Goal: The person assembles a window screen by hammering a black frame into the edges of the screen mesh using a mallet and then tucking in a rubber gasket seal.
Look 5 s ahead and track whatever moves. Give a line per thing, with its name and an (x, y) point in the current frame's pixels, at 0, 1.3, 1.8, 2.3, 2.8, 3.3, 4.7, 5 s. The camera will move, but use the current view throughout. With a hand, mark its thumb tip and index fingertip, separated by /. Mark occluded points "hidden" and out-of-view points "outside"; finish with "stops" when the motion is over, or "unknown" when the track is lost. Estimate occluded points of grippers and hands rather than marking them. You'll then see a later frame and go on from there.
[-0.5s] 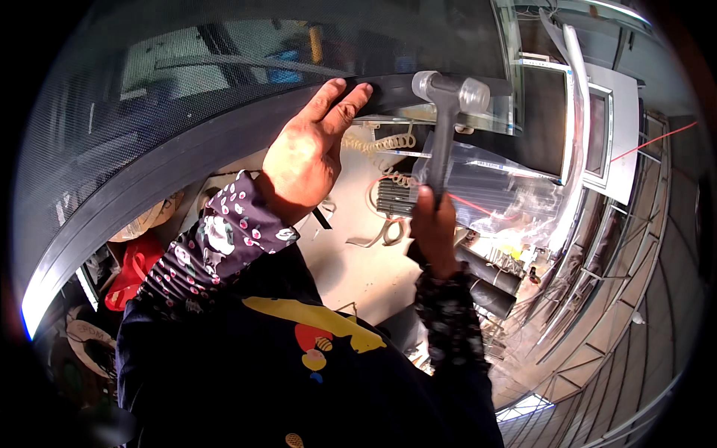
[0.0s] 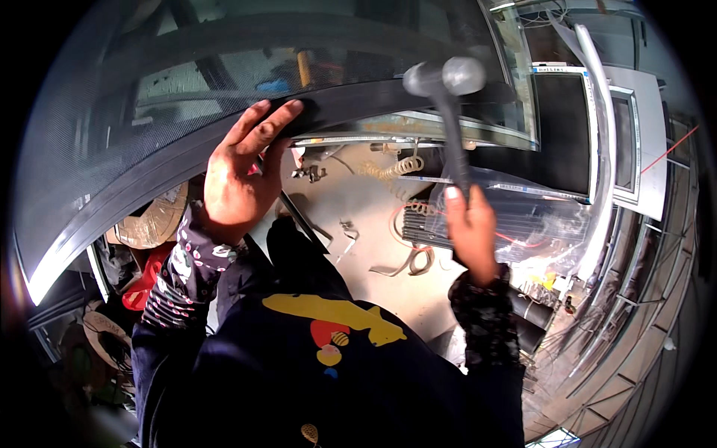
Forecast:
mallet with black handle: (453, 129) (445, 143) (492, 131) (396, 150) (194, 156) (235, 141) (486, 86) (486, 86)
black-framed mesh window screen: (252, 39) (252, 39) (252, 39) (252, 39) (119, 62) (134, 75) (224, 16) (216, 12)
left hand: (274, 138)/(296, 105) (313, 133)/(325, 95) (278, 141)/(288, 104) (111, 233)/(88, 191) (92, 286)/(68, 247) (203, 271)/(168, 231) (252, 200)/(219, 177) (287, 180)/(269, 145)
right hand: (450, 186)/(452, 190) (428, 196)/(424, 187) (455, 194)/(455, 186) (334, 211)/(342, 189) (185, 211)/(196, 169) (267, 175)/(288, 156) (400, 182)/(403, 146) (363, 145)/(359, 118)

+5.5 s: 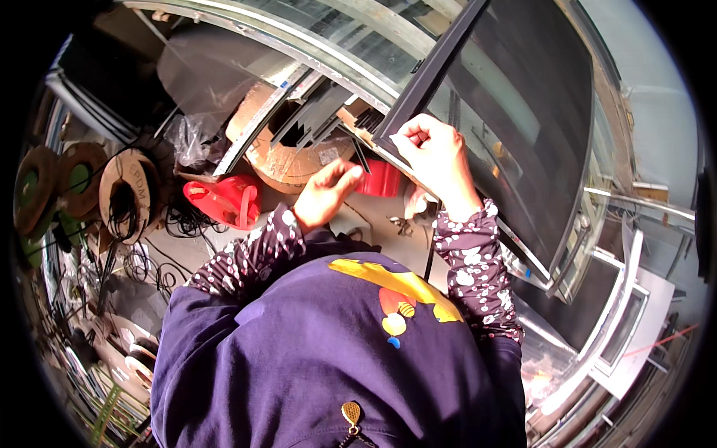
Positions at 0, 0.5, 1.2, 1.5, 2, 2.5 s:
thin white protective film strip: hidden hidden (538, 201) (590, 365) (532, 186) (525, 299)
left hand: (360, 169)/(362, 176) (382, 134)/(387, 151) (385, 134)/(378, 145) (370, 156)/(372, 166) (516, 244)/(541, 242) (521, 348)/(524, 342)
right hand: (399, 135)/(406, 135) (406, 138)/(419, 134) (577, 231)/(581, 226) unknown

